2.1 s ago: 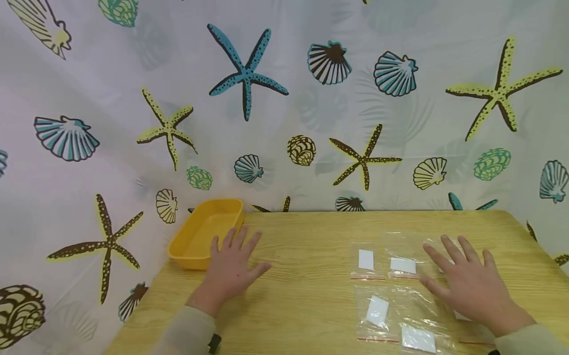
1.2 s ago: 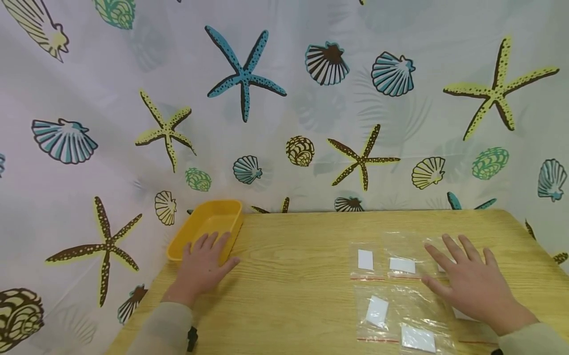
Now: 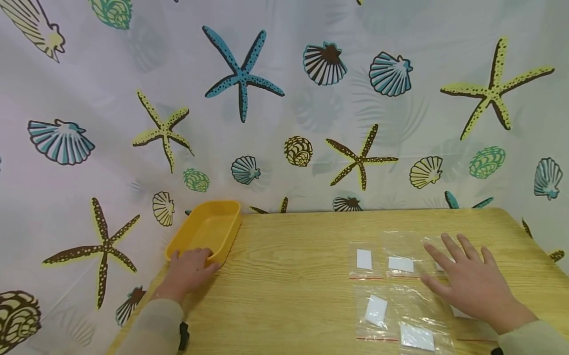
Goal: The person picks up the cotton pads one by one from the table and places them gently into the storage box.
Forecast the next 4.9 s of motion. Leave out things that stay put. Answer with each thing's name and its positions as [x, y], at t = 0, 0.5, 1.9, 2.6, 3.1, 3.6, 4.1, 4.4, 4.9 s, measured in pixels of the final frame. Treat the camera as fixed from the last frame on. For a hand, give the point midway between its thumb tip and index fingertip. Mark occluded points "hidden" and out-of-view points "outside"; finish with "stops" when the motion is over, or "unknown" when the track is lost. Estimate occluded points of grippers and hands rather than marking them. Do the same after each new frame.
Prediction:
yellow plastic storage box: [204, 234] [202, 234] [223, 240] [245, 248] [263, 255] [284, 265] [301, 271] [307, 274] [308, 274]
left hand: [209, 250] [208, 255] [230, 260] [251, 273] [268, 283] [291, 294] [308, 304] [315, 309] [321, 308]

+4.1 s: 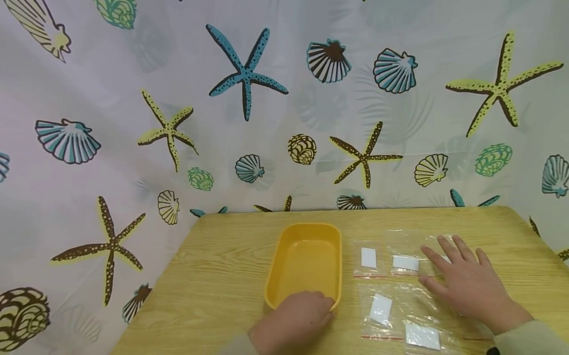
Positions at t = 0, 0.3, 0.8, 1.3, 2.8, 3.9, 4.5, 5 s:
left hand: [312, 302] [319, 307] [325, 306] [300, 264] [269, 252] stops

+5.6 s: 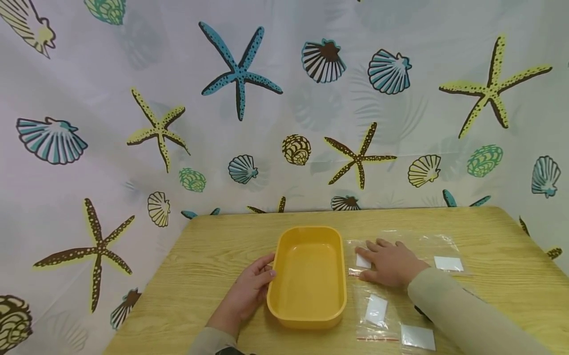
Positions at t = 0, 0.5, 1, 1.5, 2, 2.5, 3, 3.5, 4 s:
cotton pad in small clear zip bag: [364, 258] [363, 256] [363, 254] [359, 251] [351, 245] [335, 244] [318, 249] [309, 252] [312, 280]
right hand: [335, 252] [336, 250] [339, 249] [337, 243] [331, 240] [316, 241] [302, 245] [293, 248] [290, 253]

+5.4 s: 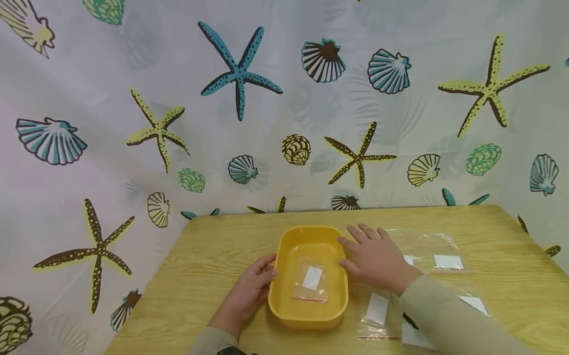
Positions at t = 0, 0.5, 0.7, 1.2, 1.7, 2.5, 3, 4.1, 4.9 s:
cotton pad in clear zip bag: [405, 256] [405, 256] [405, 256] [405, 256] [405, 256] [401, 254] [402, 255] [403, 245] [390, 240]
right hand: [318, 242] [341, 237] [350, 236] [361, 240] [367, 246] [368, 248] [369, 250] [374, 242] [363, 236]

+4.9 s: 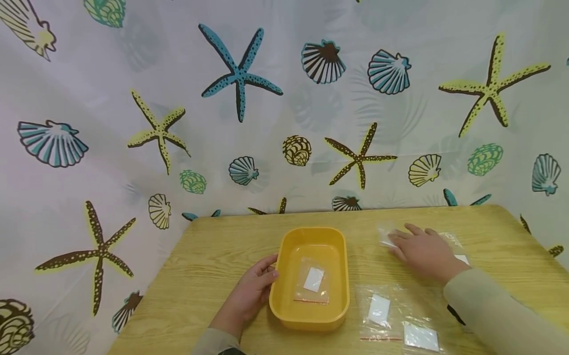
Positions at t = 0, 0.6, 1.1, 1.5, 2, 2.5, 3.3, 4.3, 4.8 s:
cotton pad in clear zip bag: [391, 241] [373, 239] [354, 241] [339, 244] [320, 248] [307, 252] [308, 286] stops
right hand: [364, 237] [347, 237] [332, 238] [318, 241] [301, 245] [291, 250] [287, 256] [312, 247] [333, 240]

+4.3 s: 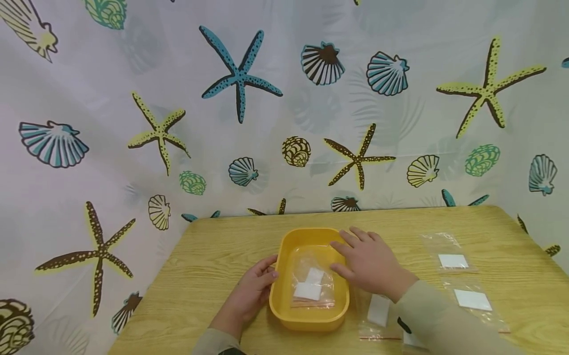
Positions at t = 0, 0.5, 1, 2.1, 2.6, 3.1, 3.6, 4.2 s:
right hand: [312, 247] [333, 241] [355, 237] [404, 245] [408, 249] [407, 249] [406, 247] [408, 245]

